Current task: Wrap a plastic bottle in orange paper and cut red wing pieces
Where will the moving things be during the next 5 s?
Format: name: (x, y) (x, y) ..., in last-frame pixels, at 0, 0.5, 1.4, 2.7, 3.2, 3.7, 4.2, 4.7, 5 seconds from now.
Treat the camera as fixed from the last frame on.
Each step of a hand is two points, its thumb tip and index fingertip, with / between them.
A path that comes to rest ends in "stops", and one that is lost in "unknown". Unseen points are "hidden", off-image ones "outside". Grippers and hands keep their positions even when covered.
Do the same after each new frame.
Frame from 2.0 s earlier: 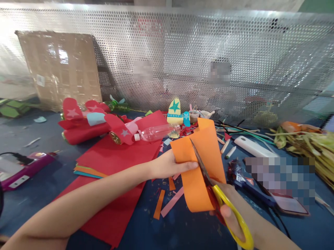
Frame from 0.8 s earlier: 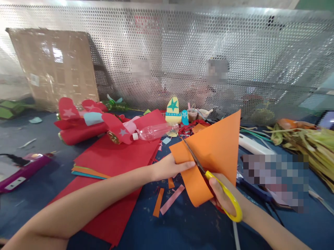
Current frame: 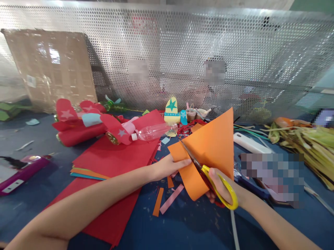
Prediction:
orange paper sheet: (211, 149) (211, 147) (207, 138) (191, 141) (191, 141) (191, 137) (185, 135) (186, 120) (203, 143)
wide orange paper strip: (188, 172) (189, 173) (183, 158) (142, 160) (143, 157) stops
scissors with yellow and red handles: (206, 172) (205, 171) (207, 168) (210, 164) (203, 168) (205, 167) (211, 179) (212, 187) (213, 196)
left hand: (195, 160)/(188, 168) (197, 162)/(195, 164) (184, 148)/(182, 145) (147, 146)/(152, 137) (171, 153)/(183, 155) (176, 156)/(177, 152) (165, 129)/(166, 130) (157, 118)/(157, 127) (184, 163)/(195, 157)
right hand: (206, 167)/(206, 189) (204, 162)/(202, 186) (214, 147)/(205, 179) (199, 169)/(210, 175) (201, 173)/(208, 177) (205, 172)/(212, 173) (212, 179)/(218, 187) unknown

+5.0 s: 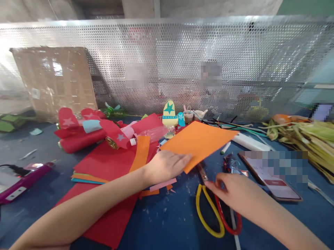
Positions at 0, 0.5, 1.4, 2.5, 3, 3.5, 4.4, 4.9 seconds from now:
orange paper sheet: (198, 142) (199, 156) (199, 184) (196, 181) (199, 185) (199, 190) (187, 164) (194, 177)
scissors with yellow and red handles: (211, 194) (216, 230) (216, 230) (216, 230) (216, 230) (213, 213) (208, 189) (206, 173)
left hand: (181, 162)/(191, 156) (182, 183)/(194, 175) (163, 203)/(165, 207) (163, 191)/(166, 194) (162, 193)/(169, 194) (163, 204)/(169, 202) (149, 182)/(162, 176) (152, 188)/(168, 183)
right hand: (206, 179)/(217, 192) (222, 147)/(227, 140) (253, 221)/(253, 225) (235, 211)/(246, 223) (243, 218)/(248, 216) (244, 234)/(244, 209) (221, 203)/(209, 189) unknown

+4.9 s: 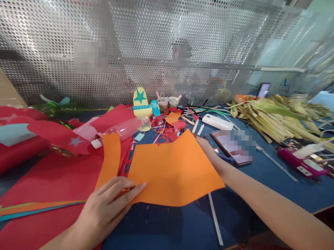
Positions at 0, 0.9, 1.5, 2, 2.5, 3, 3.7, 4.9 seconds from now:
scissors with yellow and red handles: (184, 162) (180, 138) stops
left hand: (127, 196)/(145, 185) (142, 210)/(147, 206) (140, 194)/(143, 189) (141, 192)/(140, 188) (141, 191)/(139, 191) (138, 199)/(148, 198) (141, 206)/(147, 193) (140, 199)/(148, 191)

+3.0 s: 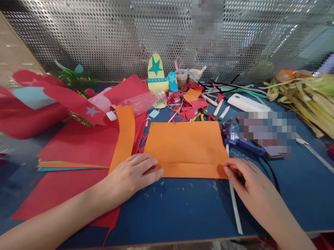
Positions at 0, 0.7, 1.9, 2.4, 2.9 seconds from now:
left hand: (152, 173)/(161, 173) (155, 180)/(161, 170) (154, 173)/(162, 167) (154, 171)/(162, 170) (155, 171)/(161, 170)
right hand: (228, 168)/(225, 169) (231, 171)/(227, 162) (223, 170)/(227, 165) (223, 166)/(224, 163) (223, 168)/(222, 165)

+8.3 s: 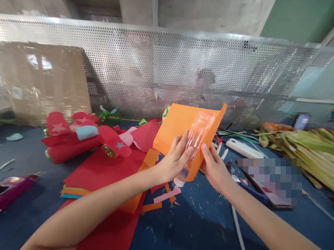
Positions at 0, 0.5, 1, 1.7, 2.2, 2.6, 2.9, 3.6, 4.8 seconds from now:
orange paper sheet: (188, 133) (190, 134) (191, 133) (195, 125) (216, 115) (210, 120) (214, 120) (215, 115) (222, 126)
clear plastic bottle: (194, 144) (196, 148) (198, 147) (203, 143) (220, 134) (213, 139) (215, 139) (215, 135) (212, 134)
left hand: (192, 147)/(190, 131) (194, 151)/(193, 137) (208, 171)/(194, 136) (200, 169)/(196, 132) (199, 157)/(187, 130) (205, 165)/(192, 136) (205, 163)/(195, 135) (198, 159)/(194, 136) (202, 160)/(199, 137)
right hand: (202, 145)/(196, 138) (207, 142)/(198, 136) (211, 143)/(202, 135) (198, 151)/(198, 144) (224, 131)/(218, 120) (220, 135)/(211, 126) (221, 135)/(211, 126) (216, 138)/(212, 123) (239, 131)/(226, 118)

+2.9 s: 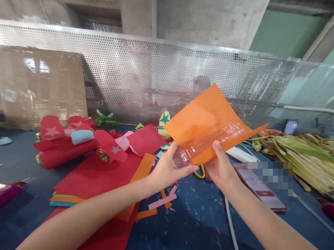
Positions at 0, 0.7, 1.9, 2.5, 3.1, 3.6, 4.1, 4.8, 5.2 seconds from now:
orange paper sheet: (208, 125) (209, 121) (215, 131) (223, 137) (216, 138) (212, 137) (213, 139) (211, 139) (210, 141)
left hand: (200, 167)/(191, 140) (194, 163)/(189, 141) (196, 164)/(194, 142) (195, 165)/(198, 141) (193, 158)/(191, 138) (195, 163)/(193, 136) (190, 158)/(193, 140) (187, 154)/(193, 140) (184, 163)/(197, 145)
right hand: (214, 139)/(205, 131) (210, 142)/(206, 128) (231, 136)/(220, 124) (224, 135)/(216, 130) (214, 136)/(214, 130) (209, 139)/(211, 131) (208, 138)/(211, 132) (202, 143)/(208, 133) (202, 145)/(209, 137)

